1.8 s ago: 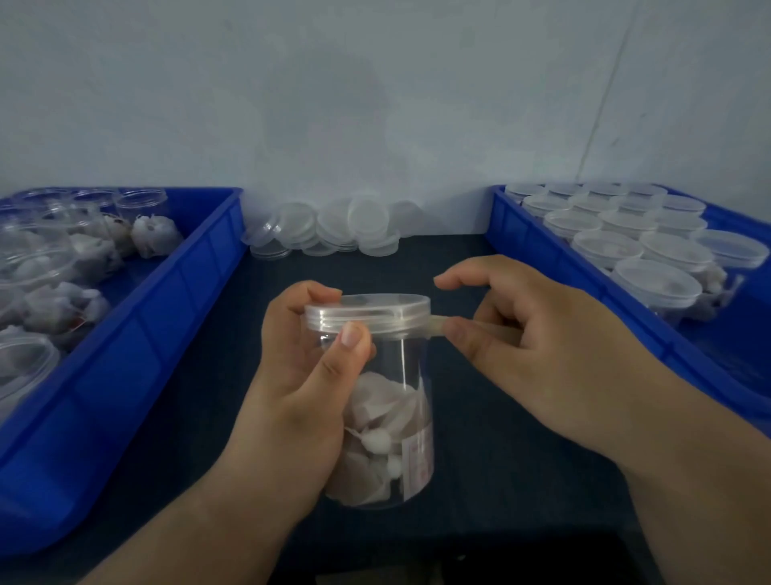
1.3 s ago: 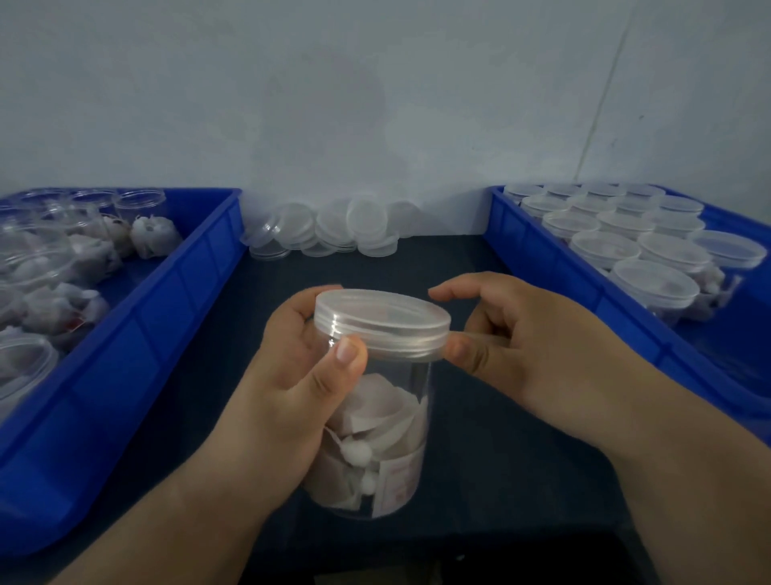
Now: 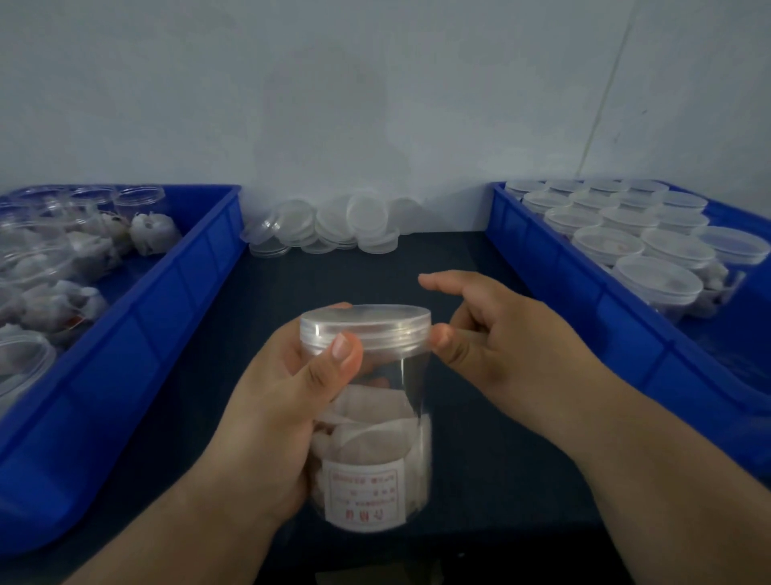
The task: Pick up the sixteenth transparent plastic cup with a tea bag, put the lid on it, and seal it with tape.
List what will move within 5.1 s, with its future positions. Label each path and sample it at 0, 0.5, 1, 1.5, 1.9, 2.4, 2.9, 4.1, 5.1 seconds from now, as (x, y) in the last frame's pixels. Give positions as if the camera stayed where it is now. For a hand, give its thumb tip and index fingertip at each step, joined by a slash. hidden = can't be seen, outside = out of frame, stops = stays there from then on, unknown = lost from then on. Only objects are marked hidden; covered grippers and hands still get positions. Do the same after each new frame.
lidded clear cup with tea bags: (369, 419) (360, 409) (369, 432) (380, 416) (362, 428) (376, 421) (361, 419) (365, 438) (395, 443)
roll of clear tape: (472, 339) (461, 357) (478, 343) (461, 351) (458, 353) (463, 337) (453, 353) (451, 401) hidden
left hand: (373, 370)/(381, 325) (394, 370)/(352, 286) (367, 364)/(350, 307) (368, 326)/(375, 310) (382, 346)/(361, 314) (387, 348)/(385, 321) (390, 364)/(342, 288) (406, 398)/(365, 301) (456, 444)/(398, 350)
right hand: (424, 325)/(411, 264) (399, 360)/(398, 276) (449, 338)/(429, 265) (420, 333)/(418, 274) (454, 331)/(422, 282) (431, 319)/(405, 272) (433, 351)/(409, 289) (414, 384)/(418, 382) (480, 308)/(482, 310)

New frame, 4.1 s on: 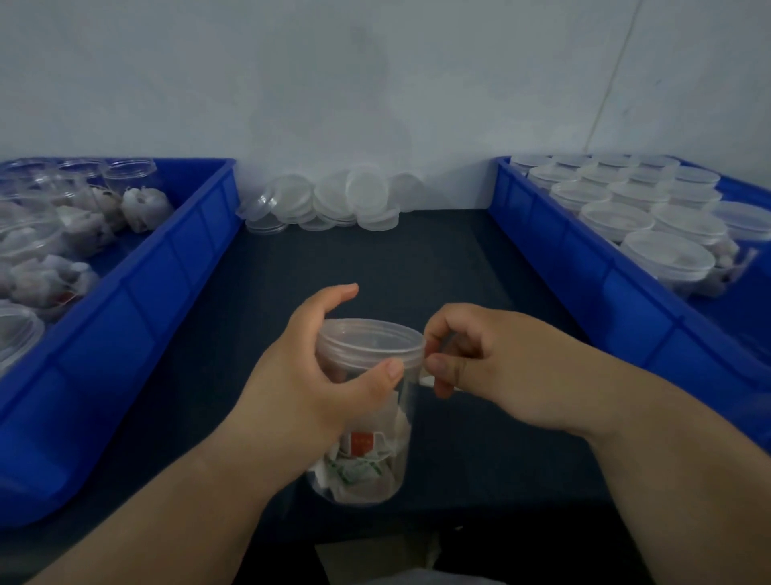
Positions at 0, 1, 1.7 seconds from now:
lidded clear cup with tea bags: (365, 413) (396, 415) (388, 392)
left hand: (408, 372)/(364, 273) (461, 417)/(400, 320) (390, 315)/(372, 240)
right hand: (415, 359)/(419, 358) (484, 283)/(485, 285) (397, 310)/(361, 232)

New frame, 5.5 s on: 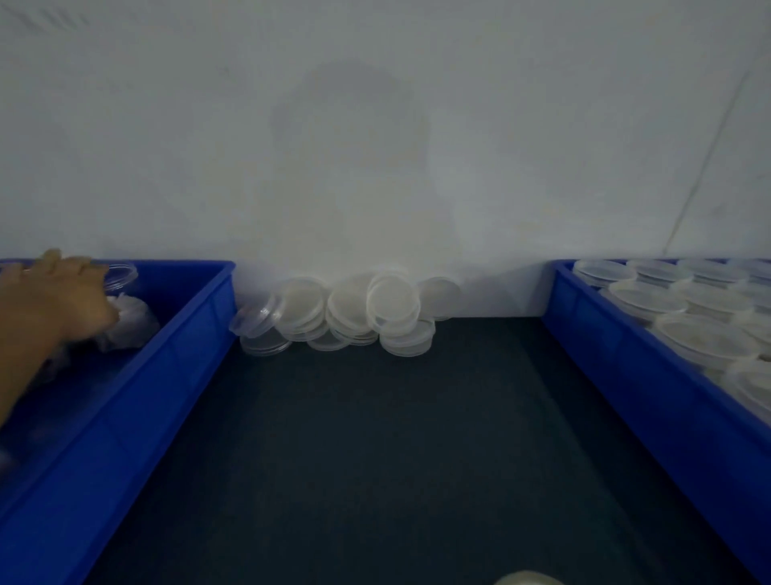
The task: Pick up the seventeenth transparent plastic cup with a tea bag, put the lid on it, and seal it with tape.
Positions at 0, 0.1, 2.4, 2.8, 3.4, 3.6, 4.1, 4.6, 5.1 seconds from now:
clear cup with red-tagged tea bags: (123, 309) hidden hidden hidden (406, 576) outside outside outside outside
translucent round plastic lid: (393, 303) (393, 303) (393, 303) (393, 303) (441, 304) (480, 325) (409, 581) (399, 572) (402, 572)

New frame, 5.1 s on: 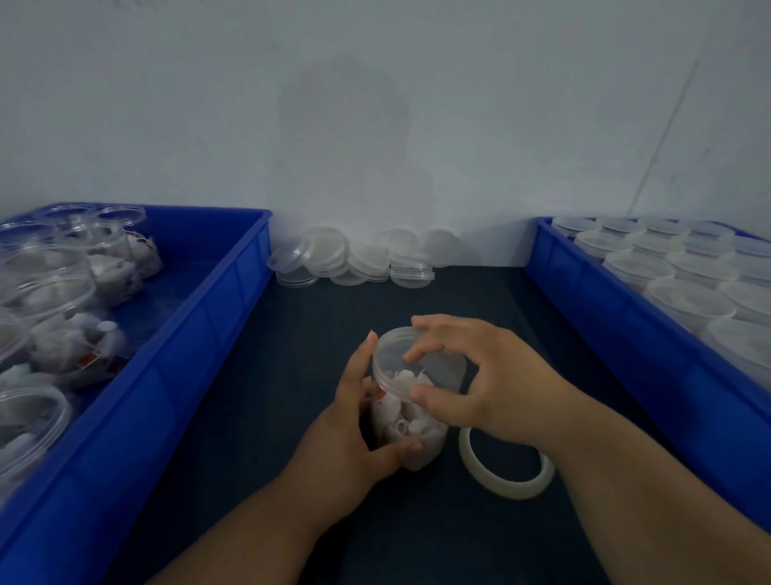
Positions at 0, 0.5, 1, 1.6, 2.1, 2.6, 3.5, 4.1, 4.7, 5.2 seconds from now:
roll of clear tape: (506, 457) (506, 457) (506, 457) (499, 445) (493, 436) (534, 379) (493, 409) (486, 471) (484, 482) (520, 380)
clear cup with red-tagged tea bags: (413, 404) (412, 404) (413, 404) (415, 403) (413, 402) (421, 409) (437, 413) (437, 413) (437, 413) (426, 419)
translucent round plastic lid: (419, 359) (417, 362) (416, 363) (418, 363) (415, 357) (419, 363) (434, 377) (434, 377) (434, 377) (425, 367)
left hand: (420, 444)/(368, 337) (420, 447)/(365, 336) (430, 457)/(400, 347) (443, 453)/(411, 370) (449, 461)/(401, 379) (463, 467)/(346, 314) (464, 457)/(461, 428) (503, 531)/(518, 519) (505, 531)/(531, 487) (462, 436)/(385, 318)
right hand: (409, 399)/(397, 356) (402, 397)/(418, 298) (393, 404)/(428, 291) (392, 399)/(428, 317) (474, 469)/(488, 452) (548, 456)/(564, 460) (497, 521)/(504, 506) (510, 510)/(496, 500) (509, 512)/(487, 519) (516, 429)/(511, 439)

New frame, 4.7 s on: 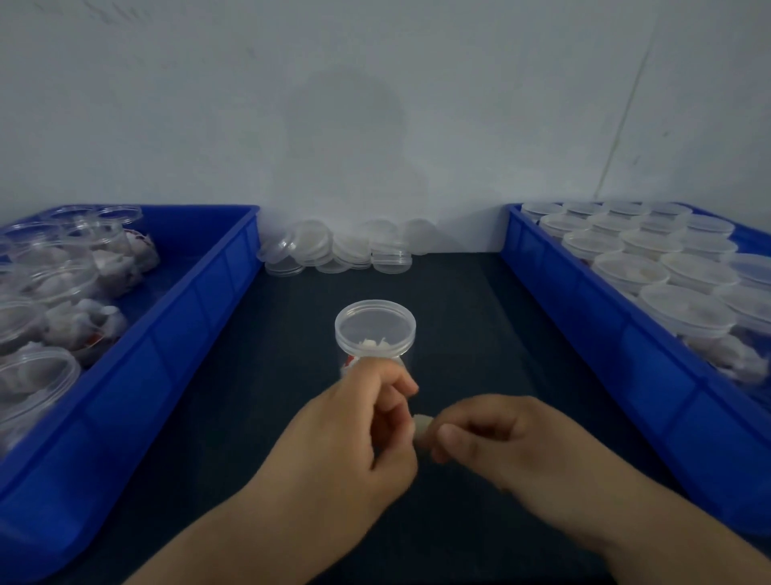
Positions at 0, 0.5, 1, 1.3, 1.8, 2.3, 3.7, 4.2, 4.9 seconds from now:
roll of clear tape: (440, 431) (461, 347) (466, 347) (470, 356) (472, 383) (499, 417) (509, 423) (503, 411) (482, 441)
clear cup with red-tagged tea bags: (375, 352) (376, 368) (381, 409) (384, 416) (369, 443) (381, 467) (387, 487) (384, 507) (375, 483)
translucent round plastic lid: (375, 327) (377, 327) (379, 328) (383, 331) (372, 356) (379, 367) (391, 395) (387, 397) (385, 402)
left hand: (422, 437)/(432, 395) (412, 385)/(341, 285) (429, 395)/(360, 315) (441, 403)/(367, 317) (422, 396)/(357, 325) (374, 373)/(364, 355) (432, 425)/(431, 363) (401, 426)/(413, 388) (417, 464)/(382, 345)
right hand: (430, 428)/(413, 434) (432, 360)/(436, 374) (437, 362)/(430, 371) (441, 361)/(437, 371) (416, 394)/(426, 395) (492, 364)/(467, 317) (454, 401)/(431, 332) (465, 405)/(438, 330) (427, 424)/(415, 339)

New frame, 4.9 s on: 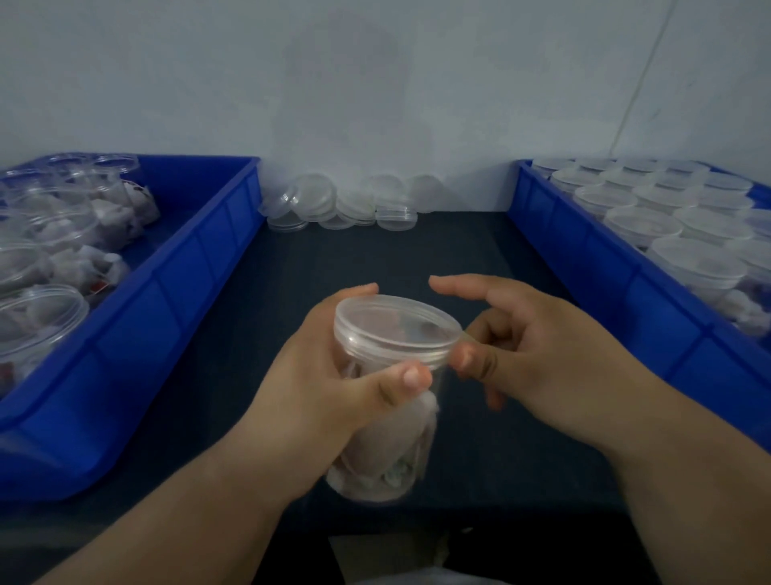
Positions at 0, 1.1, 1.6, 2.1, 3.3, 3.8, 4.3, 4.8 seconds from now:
roll of clear tape: (496, 357) (492, 340) (480, 354) (506, 323) (485, 351) (503, 338) (501, 341) (488, 352)
clear cup with red-tagged tea bags: (388, 400) (396, 418) (383, 417) (399, 419) (385, 416) (405, 421) (397, 398) (387, 419)
left hand: (432, 376)/(392, 281) (398, 332)/(414, 316) (409, 343)/(389, 309) (412, 338)/(428, 337) (400, 348)/(384, 310) (404, 361)/(395, 309) (431, 365)/(386, 277) (399, 347)/(383, 307)
right hand: (439, 349)/(427, 273) (461, 319)/(439, 262) (469, 337)/(441, 275) (470, 318)/(461, 242) (492, 336)/(458, 249) (469, 336)/(447, 241) (450, 339)/(437, 258) (494, 335)/(454, 277)

